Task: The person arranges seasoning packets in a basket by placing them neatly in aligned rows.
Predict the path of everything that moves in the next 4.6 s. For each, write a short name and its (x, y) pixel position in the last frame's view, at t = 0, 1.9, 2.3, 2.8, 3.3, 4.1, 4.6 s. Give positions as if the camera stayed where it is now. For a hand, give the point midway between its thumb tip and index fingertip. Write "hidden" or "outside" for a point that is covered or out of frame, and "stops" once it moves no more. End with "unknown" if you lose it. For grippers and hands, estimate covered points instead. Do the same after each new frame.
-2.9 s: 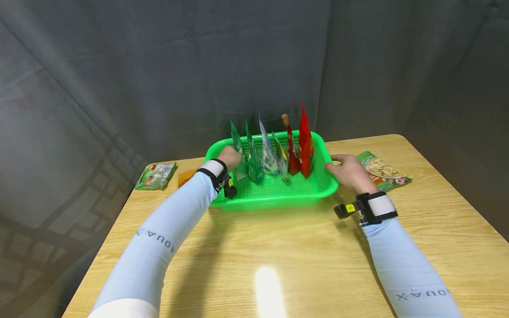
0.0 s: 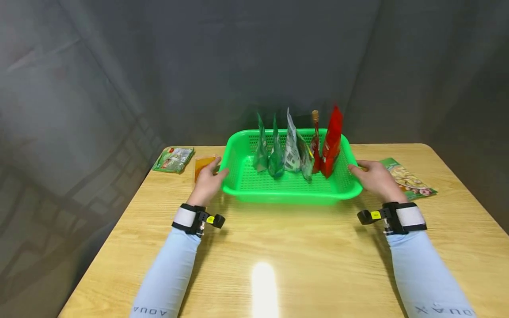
green seasoning packet with yellow food picture: (407, 179) (410, 177) (425, 164) (378, 152) (325, 151) (244, 158) (241, 160)
left hand: (224, 161) (224, 166) (224, 166) (224, 160) (233, 156) (265, 169) (245, 158)
right hand: (358, 162) (431, 196) (435, 176) (390, 163) (333, 164) (254, 180) (253, 183)

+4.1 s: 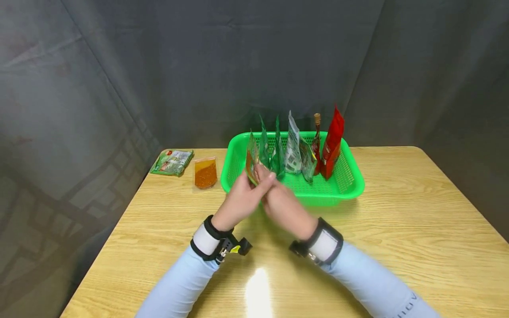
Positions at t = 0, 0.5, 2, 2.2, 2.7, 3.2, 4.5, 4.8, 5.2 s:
green seasoning packet with yellow food picture: (254, 159) (249, 161) (253, 144) (257, 150) (255, 154) (256, 155) (258, 158) stops
left hand: (273, 170) (252, 160) (258, 138) (257, 145) (260, 168) (255, 172) (262, 162) (257, 162) (253, 153)
right hand: (261, 181) (259, 184) (361, 168) stops

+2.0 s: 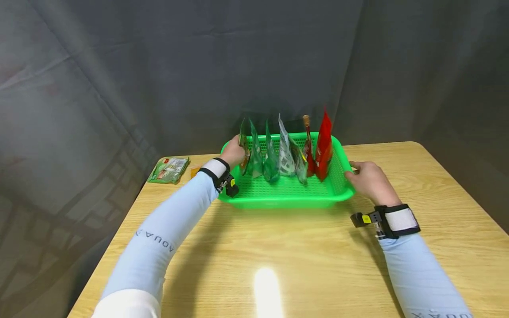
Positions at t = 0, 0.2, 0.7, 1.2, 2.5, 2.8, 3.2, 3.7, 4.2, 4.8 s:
green seasoning packet with yellow food picture: (244, 148) (249, 154) (248, 157) (248, 159) (250, 162) stops
left hand: (248, 142) (249, 149) (253, 172) (247, 176) (254, 165) (249, 165) (243, 157) (196, 151) (167, 167) (183, 159)

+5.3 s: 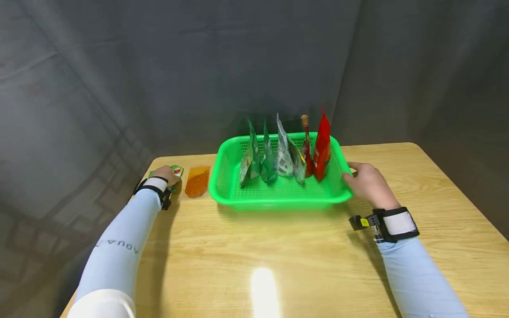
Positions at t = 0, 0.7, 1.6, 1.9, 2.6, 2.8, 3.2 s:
green seasoning packet with white label: (169, 171) (158, 180) (153, 176) (164, 155) (212, 141) (223, 146) (235, 153)
left hand: (174, 181) (169, 189) (158, 174) (169, 152) (219, 141) (229, 143) (237, 142)

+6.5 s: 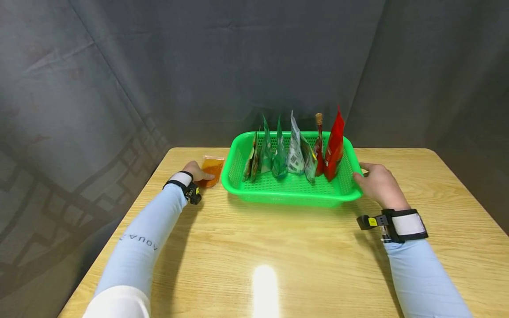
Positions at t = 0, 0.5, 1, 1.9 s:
clear packet of orange powder: (211, 171) (203, 169) (193, 153) (228, 131)
left hand: (209, 176) (202, 173) (192, 152) (230, 131)

